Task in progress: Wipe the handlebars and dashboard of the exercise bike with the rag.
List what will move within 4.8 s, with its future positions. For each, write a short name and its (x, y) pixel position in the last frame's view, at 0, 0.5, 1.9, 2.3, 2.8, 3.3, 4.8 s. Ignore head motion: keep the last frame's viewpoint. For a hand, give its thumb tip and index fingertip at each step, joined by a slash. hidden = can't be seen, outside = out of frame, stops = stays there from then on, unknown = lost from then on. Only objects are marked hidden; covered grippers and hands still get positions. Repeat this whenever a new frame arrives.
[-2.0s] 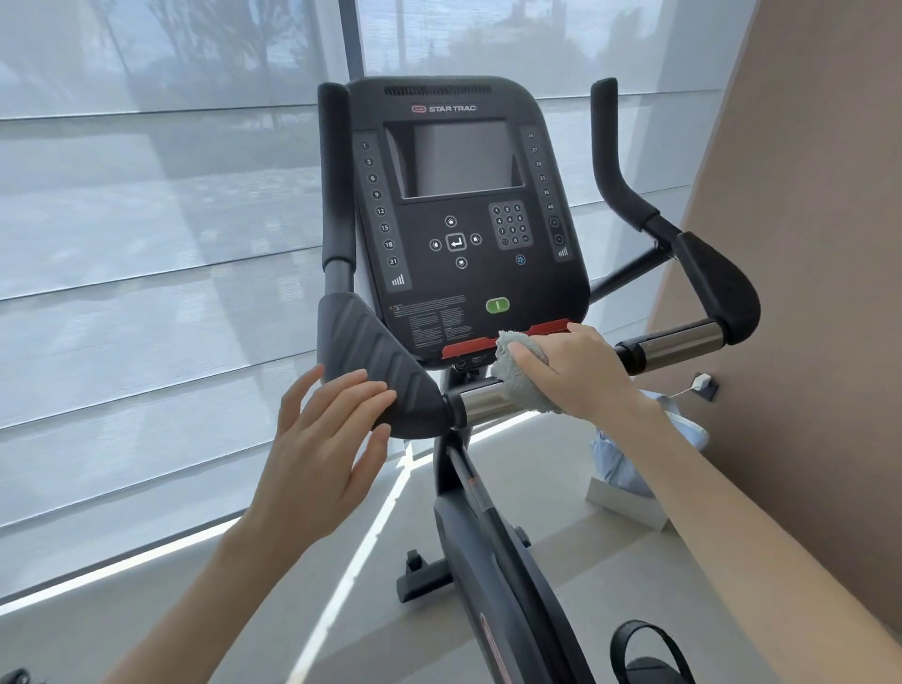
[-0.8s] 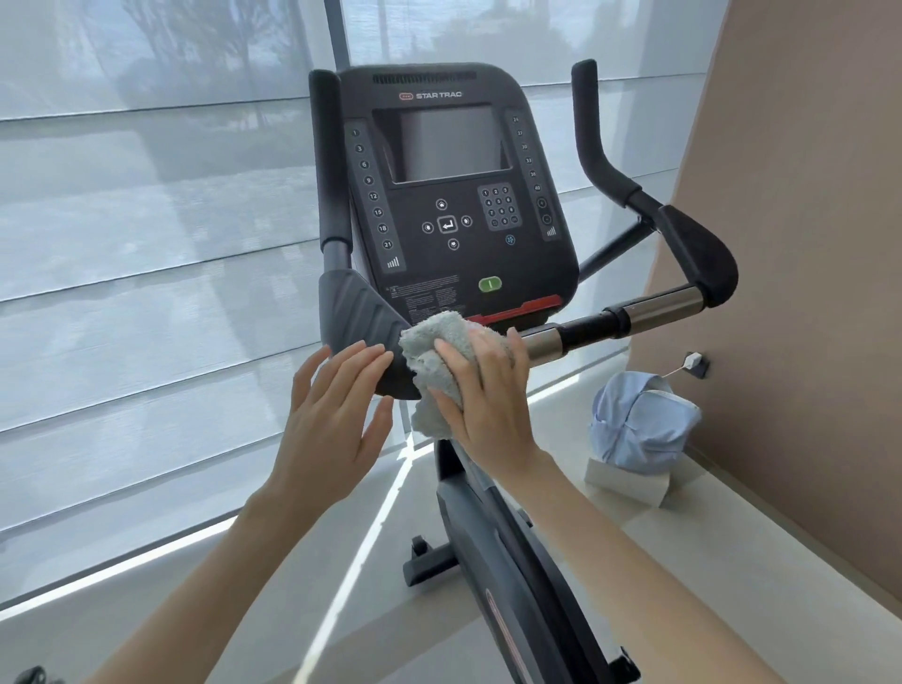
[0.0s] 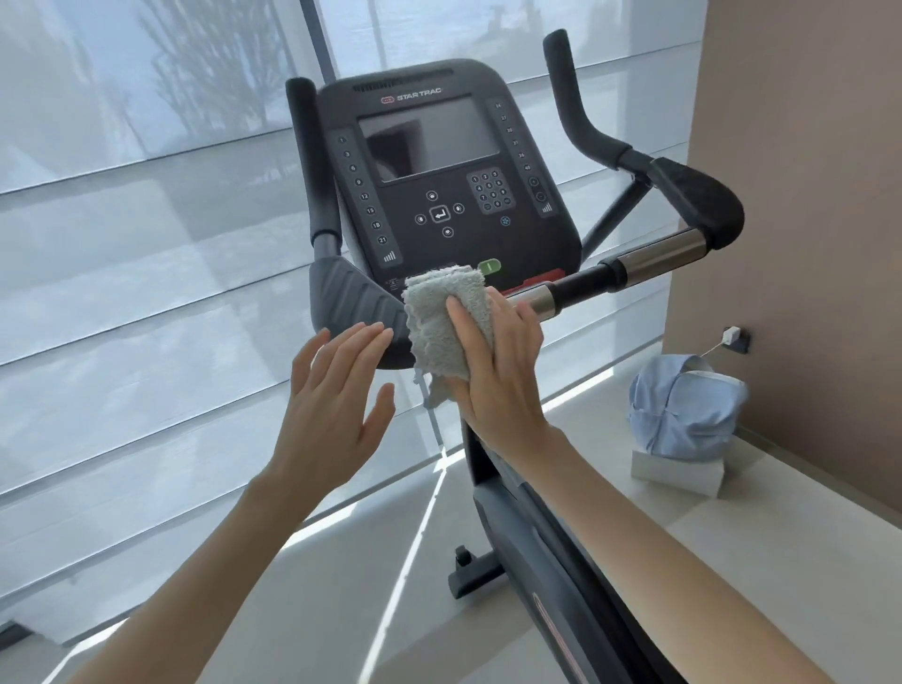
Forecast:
light gray-green rag: (447, 326) (472, 318) (554, 263) (558, 297) (545, 296) (531, 284) (523, 296)
left hand: (387, 377)/(384, 334) (375, 374)/(380, 338) (425, 324)/(432, 301) (491, 309)/(483, 321) (486, 315)/(489, 310) (471, 325)/(477, 321) (413, 346)/(420, 321)
right hand: (428, 348)/(453, 295) (475, 331)/(474, 299) (552, 249)/(560, 246) (554, 294)/(561, 274) (523, 267)/(552, 296) (521, 292)/(530, 277) (530, 301)/(527, 276)

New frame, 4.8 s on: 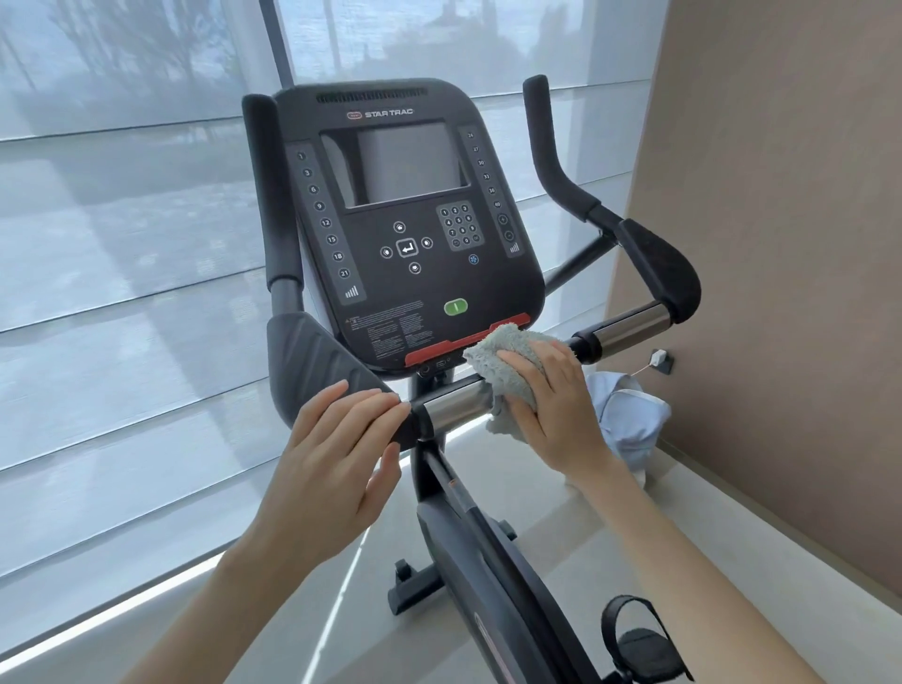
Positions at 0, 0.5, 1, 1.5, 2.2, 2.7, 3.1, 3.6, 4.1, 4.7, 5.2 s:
light gray-green rag: (503, 371) (497, 370) (447, 388) (522, 366) (420, 408) (518, 370) (487, 374) (440, 399) outside hidden hidden
left hand: (393, 439)/(400, 405) (390, 430)/(397, 404) (396, 425)/(402, 407) (391, 437)/(398, 412) (358, 450)/(361, 415) (386, 446)/(388, 409) (388, 454)/(386, 416) (338, 456)/(351, 413) (471, 628)/(502, 575) unknown
right hand: (512, 380)/(507, 348) (483, 339)/(504, 364) (442, 406)/(442, 373) (528, 342)/(528, 347) (398, 388)/(416, 389) (521, 356)/(520, 346) (492, 348)/(499, 362) (429, 421)/(440, 399) outside/(725, 668) unknown

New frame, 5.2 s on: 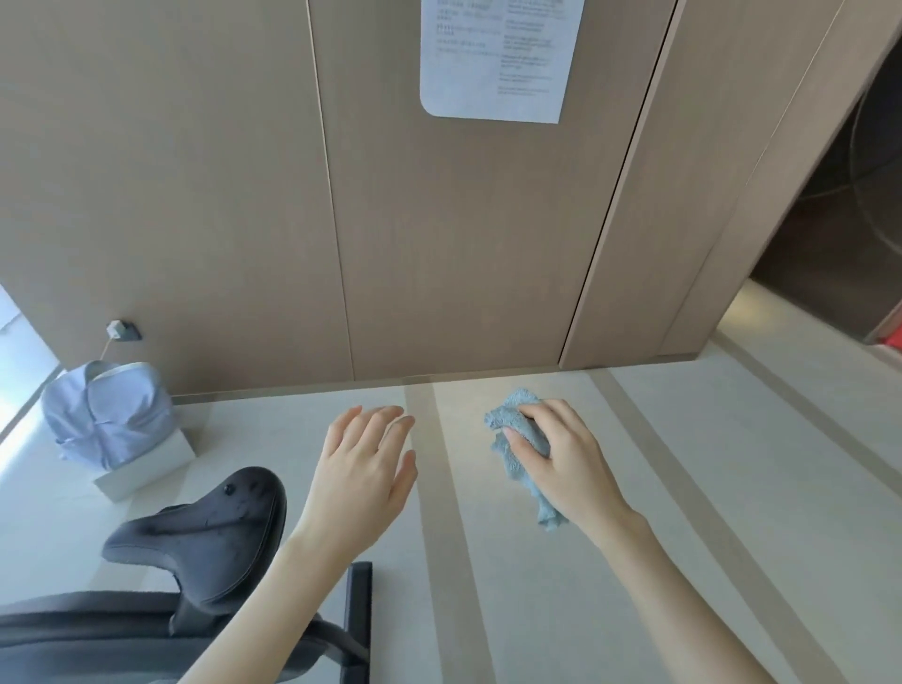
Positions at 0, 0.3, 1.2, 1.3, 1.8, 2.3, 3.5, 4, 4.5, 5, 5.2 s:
light gray-green rag: (521, 443) (491, 375) (303, 228) (278, 219) (126, 200) outside outside outside outside outside outside
left hand: (404, 449)/(402, 428) (410, 383)/(401, 370) (267, 243)/(258, 233) (245, 239)/(234, 226) (117, 217)/(93, 218) outside outside outside outside outside outside
right hand: (512, 430)/(513, 420) (481, 366)/(483, 358) (299, 227)/(298, 223) (273, 219)/(271, 214) (125, 202)/(115, 197) outside outside outside outside outside outside

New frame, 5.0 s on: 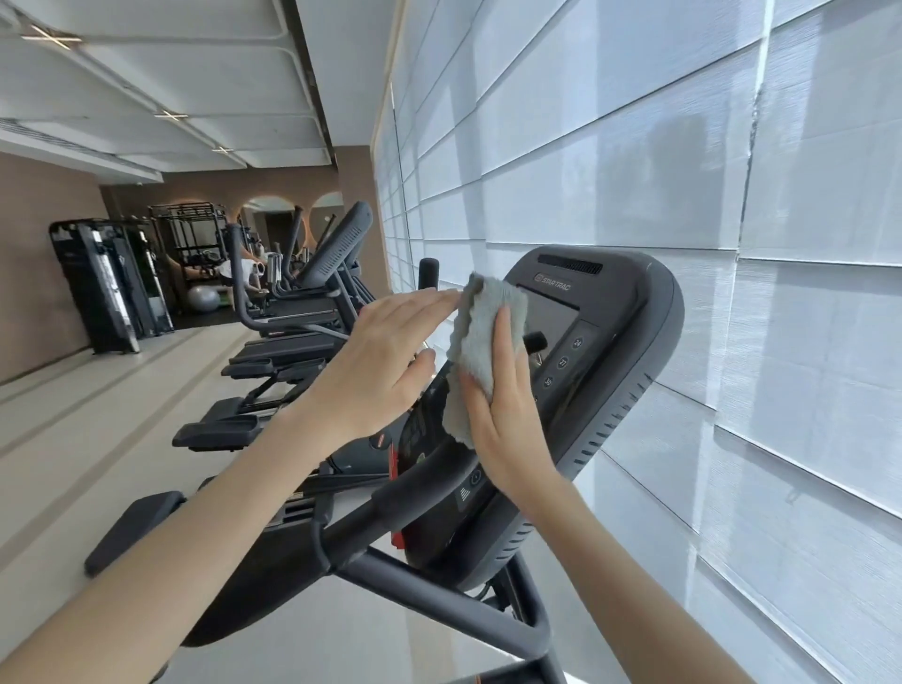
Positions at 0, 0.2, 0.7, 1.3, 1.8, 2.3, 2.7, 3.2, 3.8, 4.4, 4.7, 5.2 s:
light gray-green rag: (483, 346) (475, 426) (481, 356) (477, 345) (497, 336) (481, 358) (478, 369) (476, 354) (455, 424) (434, 443) (469, 355) (422, 383)
left hand: (426, 348)/(456, 294) (421, 349)/(461, 299) (416, 349)/(458, 297) (429, 328)/(468, 267) (435, 330)/(477, 274) (439, 337)/(476, 288) (437, 344)/(476, 286) (434, 352)/(472, 289) (422, 361)/(462, 308) (430, 346)/(458, 299) (439, 339)/(468, 288) (435, 338)/(460, 293)
right hand: (465, 366)/(500, 305) (460, 450)/(494, 384) (463, 377)/(506, 311) (468, 366)/(493, 310) (481, 351)/(505, 285) (473, 370)/(488, 314) (473, 386)/(492, 329) (478, 347)/(508, 289) (458, 410)/(498, 360) (431, 434)/(444, 393) (443, 376)/(471, 344) (400, 401)/(433, 387)

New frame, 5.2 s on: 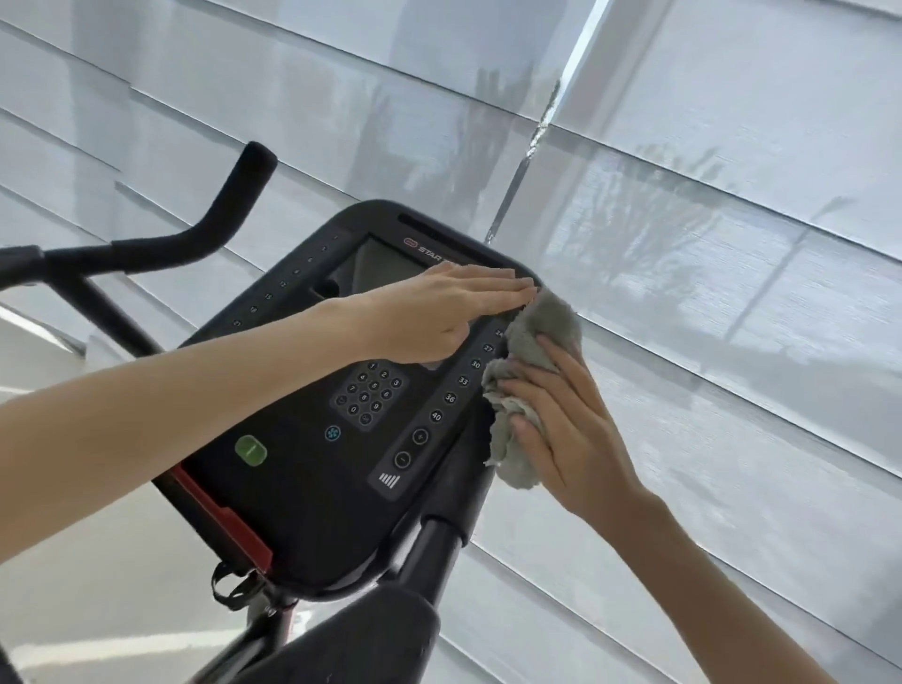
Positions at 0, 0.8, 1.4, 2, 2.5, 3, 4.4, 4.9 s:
light gray-green rag: (528, 378) (467, 442) (489, 383) (501, 389) (449, 493) (480, 459) (449, 525) (395, 613)
left hand: (455, 312)/(531, 282) (446, 333)/(511, 295) (355, 560)/(440, 538) (346, 573)/(421, 559) (366, 582)/(417, 563) (405, 652)/(429, 579) outside outside
right hand: (515, 399)/(504, 378) (468, 444)/(452, 460) (455, 403)/(463, 416) (510, 387)/(480, 395) (466, 496)/(421, 501) (477, 468)/(432, 467) (435, 525)/(386, 555) (381, 567)/(345, 604)

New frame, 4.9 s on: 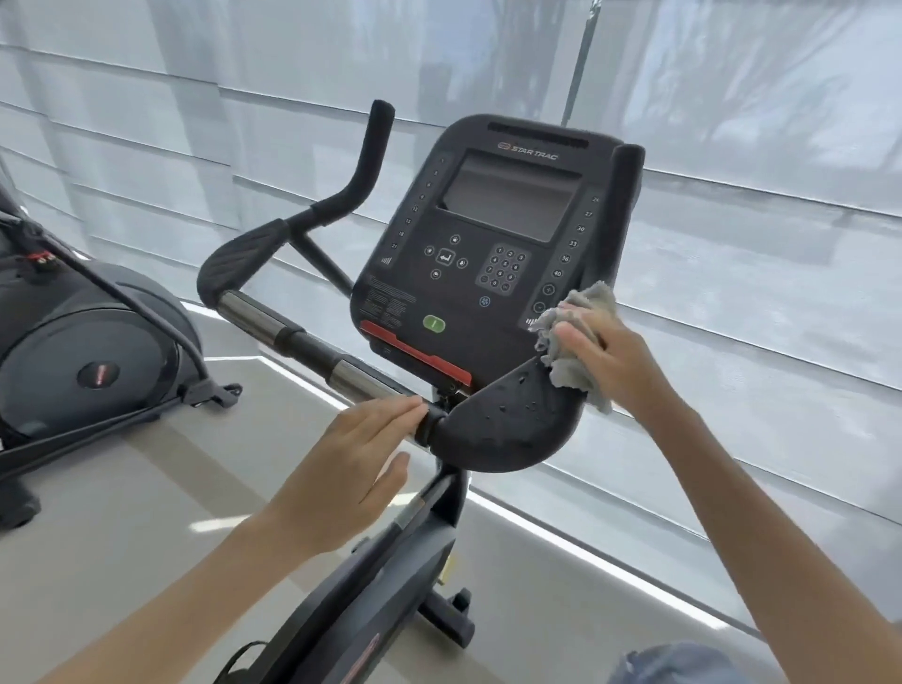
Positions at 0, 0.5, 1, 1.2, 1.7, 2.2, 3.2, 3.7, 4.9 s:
light gray-green rag: (572, 341) (554, 398) (557, 358) (529, 403) (556, 346) (524, 384) (559, 370) (500, 446) (580, 340)
left hand: (407, 449)/(423, 411) (413, 460)/(429, 423) (413, 457)/(430, 423) (412, 456)/(429, 422) (414, 454)/(427, 425) (412, 454)/(430, 425) (412, 469)/(427, 431) (413, 475)/(426, 429) (411, 463)/(426, 434)
right hand: (559, 322)/(544, 342) (541, 411)/(530, 384) (551, 350)/(533, 345) (527, 412)/(510, 405) (547, 320)/(529, 349) (464, 355)/(474, 399) (545, 356)/(529, 353) (490, 452)/(481, 431) (597, 293)/(560, 329)

